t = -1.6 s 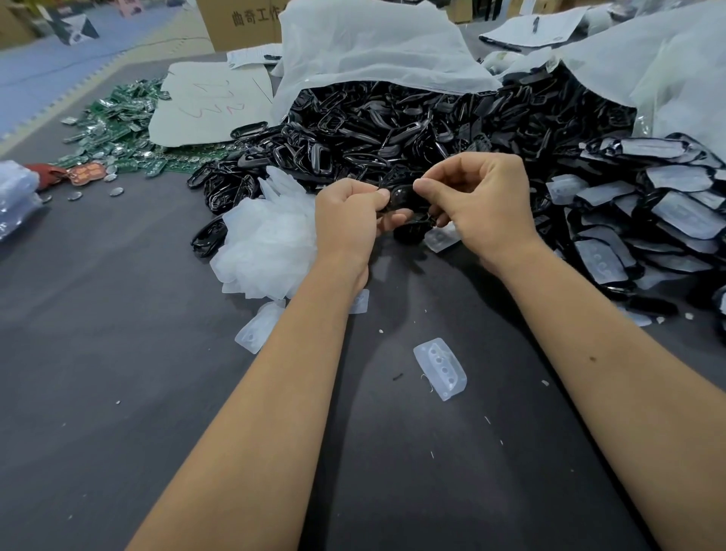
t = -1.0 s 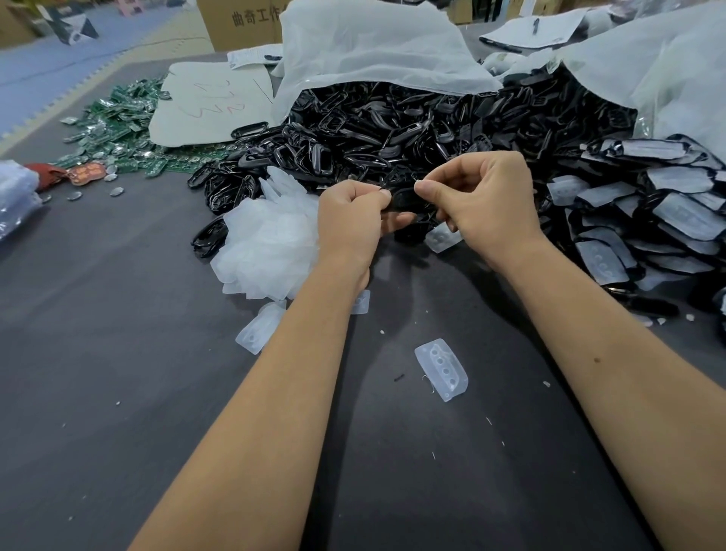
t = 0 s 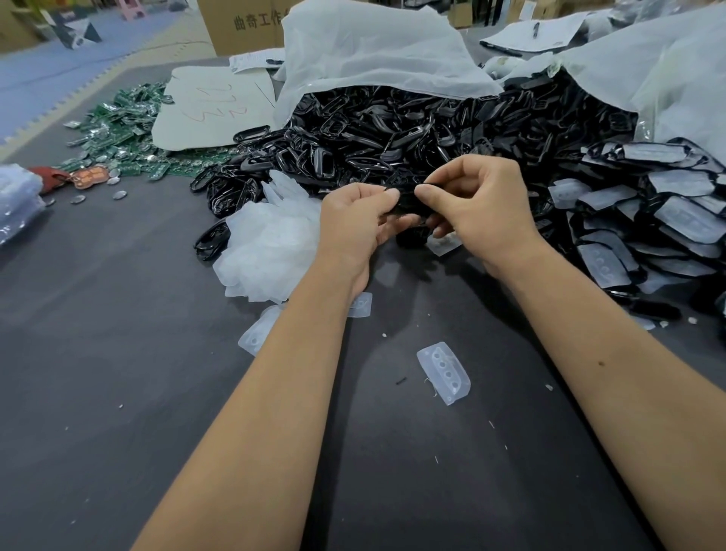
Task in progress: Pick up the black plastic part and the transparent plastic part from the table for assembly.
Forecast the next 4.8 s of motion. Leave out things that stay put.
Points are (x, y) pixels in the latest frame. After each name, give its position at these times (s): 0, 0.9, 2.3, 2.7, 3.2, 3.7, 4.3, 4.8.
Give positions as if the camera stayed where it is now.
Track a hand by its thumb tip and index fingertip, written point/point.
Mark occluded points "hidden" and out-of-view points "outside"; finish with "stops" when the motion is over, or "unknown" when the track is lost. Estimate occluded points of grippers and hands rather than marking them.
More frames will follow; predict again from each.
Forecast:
black plastic key fob shell: (408, 201) (410, 190) (413, 192) (410, 198) (350, 146) (361, 154) (330, 145) (339, 146)
translucent silicone button pad: (361, 304) (361, 304) (361, 304) (361, 304) (361, 304) (382, 243) (375, 372) (334, 411)
translucent silicone button pad: hidden hidden hidden hidden (325, 316) (325, 316) (325, 316) (361, 289)
left hand: (392, 203)/(393, 203) (384, 203)/(387, 196) (381, 207)/(391, 197) (411, 200)/(405, 192) (345, 156)/(336, 144) (357, 162)/(347, 157) (328, 154)/(313, 151) (337, 157)/(324, 152)
right hand: (418, 193)/(430, 192) (423, 202)/(421, 182) (425, 194)/(428, 185) (427, 195)/(425, 192) (370, 246)/(388, 249) (386, 252)/(390, 254) (362, 279)/(373, 306) (360, 283)/(376, 284)

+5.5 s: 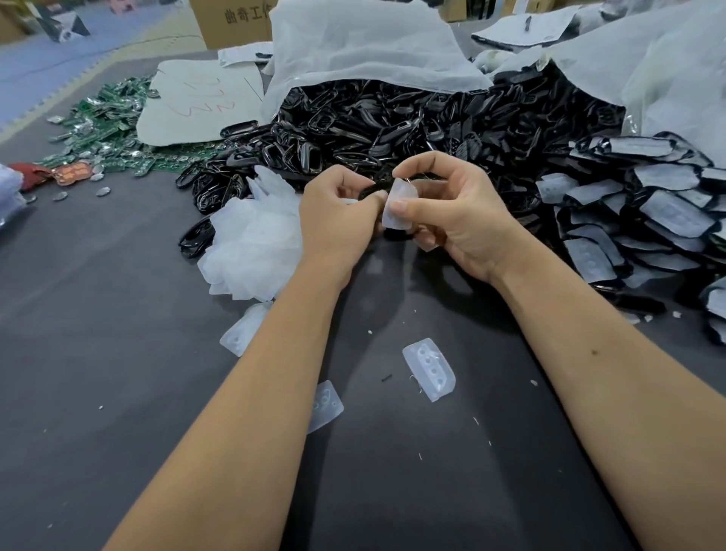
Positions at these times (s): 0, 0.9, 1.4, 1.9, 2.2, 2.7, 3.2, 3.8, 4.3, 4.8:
black plastic key fob shell: (377, 193) (390, 197) stops
translucent silicone button pad: (398, 204) (393, 195) stops
left hand: (386, 200)/(372, 195) (384, 202)/(389, 181) (366, 207)/(391, 184) (381, 200)/(393, 183) (379, 199)/(389, 183) (379, 201)/(390, 181) (376, 199)/(389, 180) (385, 199)/(390, 179) (388, 196)/(389, 182) (381, 195)/(394, 182)
right hand: (393, 209)/(398, 181) (400, 189)/(413, 193) (401, 184)/(415, 192) (403, 181)/(416, 191) (405, 181)/(416, 190) (410, 189)/(431, 180) (409, 185)/(423, 183) (407, 185)/(410, 185) stops

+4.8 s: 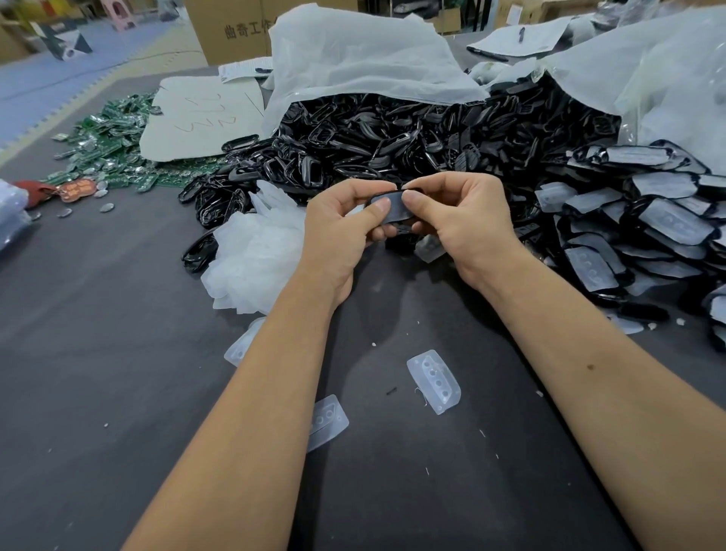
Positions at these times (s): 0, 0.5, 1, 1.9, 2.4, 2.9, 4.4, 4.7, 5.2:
black plastic key fob shell: (392, 207) (392, 204) (382, 195) (384, 183) (385, 184) (382, 185) (396, 206) stops
left hand: (382, 207)/(394, 194) (387, 212)/(391, 191) (359, 175)/(380, 189) (383, 192)/(388, 186) (387, 197)/(390, 186) (375, 191)/(378, 178) (389, 205)/(391, 200) (387, 206)/(388, 204) (378, 204)/(384, 204)
right hand: (405, 198)/(406, 196) (410, 201)/(406, 185) (396, 205)/(394, 197) (404, 204)/(405, 189) (400, 202)/(401, 191) (415, 187)/(402, 184) (413, 190)/(408, 198) (412, 197)/(405, 199) (412, 196)/(396, 193)

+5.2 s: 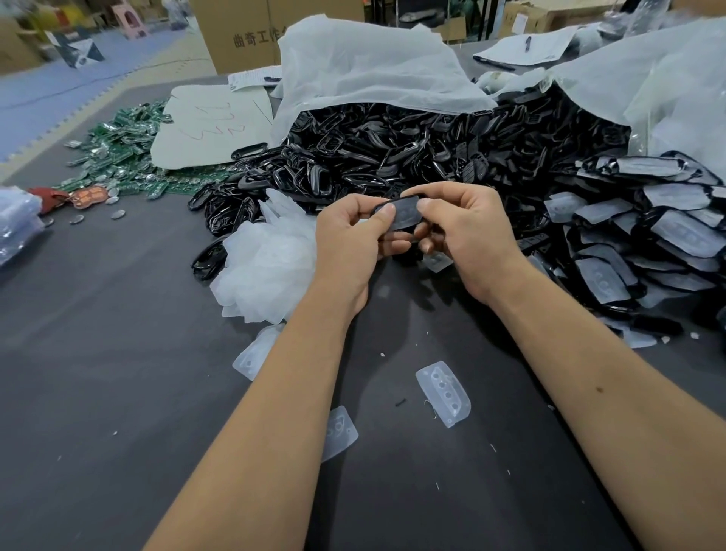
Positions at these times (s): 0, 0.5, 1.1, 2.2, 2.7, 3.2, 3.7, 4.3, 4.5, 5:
black plastic key fob shell: (402, 212) (404, 215) (416, 210) (402, 191) (400, 207) (404, 209) stops
left hand: (386, 213)/(392, 213) (408, 222)/(402, 202) (414, 219)/(417, 208) (377, 183)/(386, 189) (378, 184)/(394, 205) (395, 211)/(391, 205) (388, 205)/(395, 203) (398, 215)/(399, 200) (394, 213)/(398, 201) (392, 209)/(396, 206)
right hand: (420, 205)/(404, 203) (418, 207)/(414, 205) (433, 208)/(435, 187) (426, 191)/(423, 183) (421, 213)/(420, 201) (423, 199)/(416, 203) (419, 198)/(416, 202) (417, 201)/(415, 205) (416, 201)/(415, 207) (420, 200)/(418, 212)

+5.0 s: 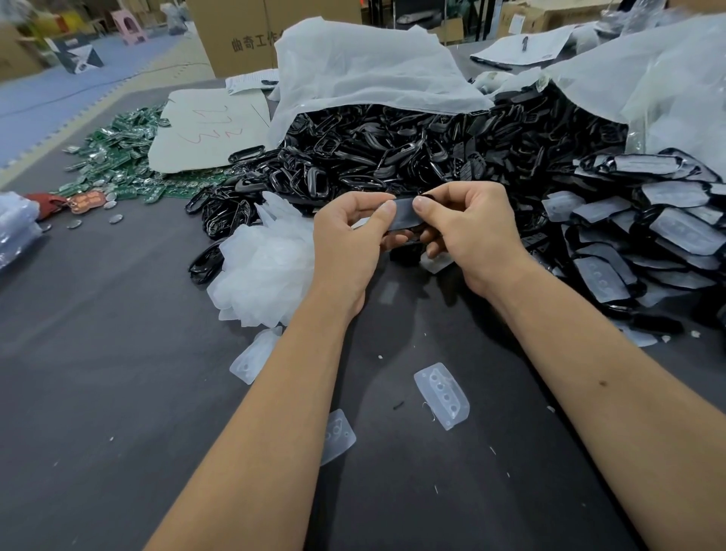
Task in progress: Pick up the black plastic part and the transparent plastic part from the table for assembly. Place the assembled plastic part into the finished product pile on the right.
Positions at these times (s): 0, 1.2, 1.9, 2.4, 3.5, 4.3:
black plastic key fob shell: (405, 215) (388, 190) (392, 187) (407, 209) (415, 212) (404, 201)
translucent silicone button pad: (404, 214) hidden hidden (412, 204) (419, 209) (422, 196)
left hand: (389, 211)/(393, 207) (377, 188)/(385, 193) (380, 188)/(385, 190) (390, 225)/(402, 200) (394, 215)/(412, 211) (393, 223)/(410, 213)
right hand: (417, 201)/(416, 213) (410, 200)/(401, 197) (415, 201)/(411, 185) (425, 194)/(417, 185) (422, 187)/(423, 187) (434, 179)/(443, 194)

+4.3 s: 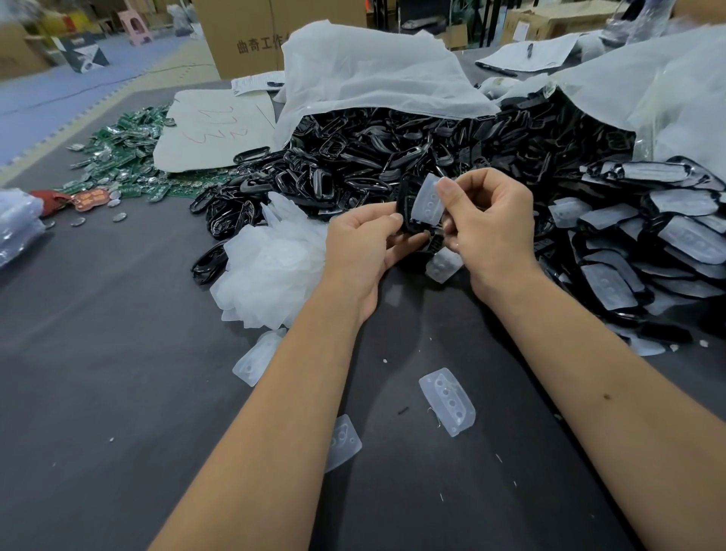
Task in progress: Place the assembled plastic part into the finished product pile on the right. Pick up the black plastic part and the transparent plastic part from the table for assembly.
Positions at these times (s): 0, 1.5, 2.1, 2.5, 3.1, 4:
black plastic key fob shell: (411, 204) (397, 205) (413, 218) (415, 222) (409, 213) (416, 212)
translucent silicone button pad: (429, 200) (438, 215) hidden hidden hidden hidden
left hand: (399, 226)/(417, 216) (385, 221)/(388, 209) (392, 225)/(406, 208) (398, 222)/(406, 206) (406, 226)/(406, 209) (397, 211)/(413, 203)
right hand: (441, 183)/(450, 198) (436, 220)/(415, 198) (430, 207)/(430, 204) (428, 211)/(429, 212) (422, 206)/(430, 209) (424, 207)/(430, 205)

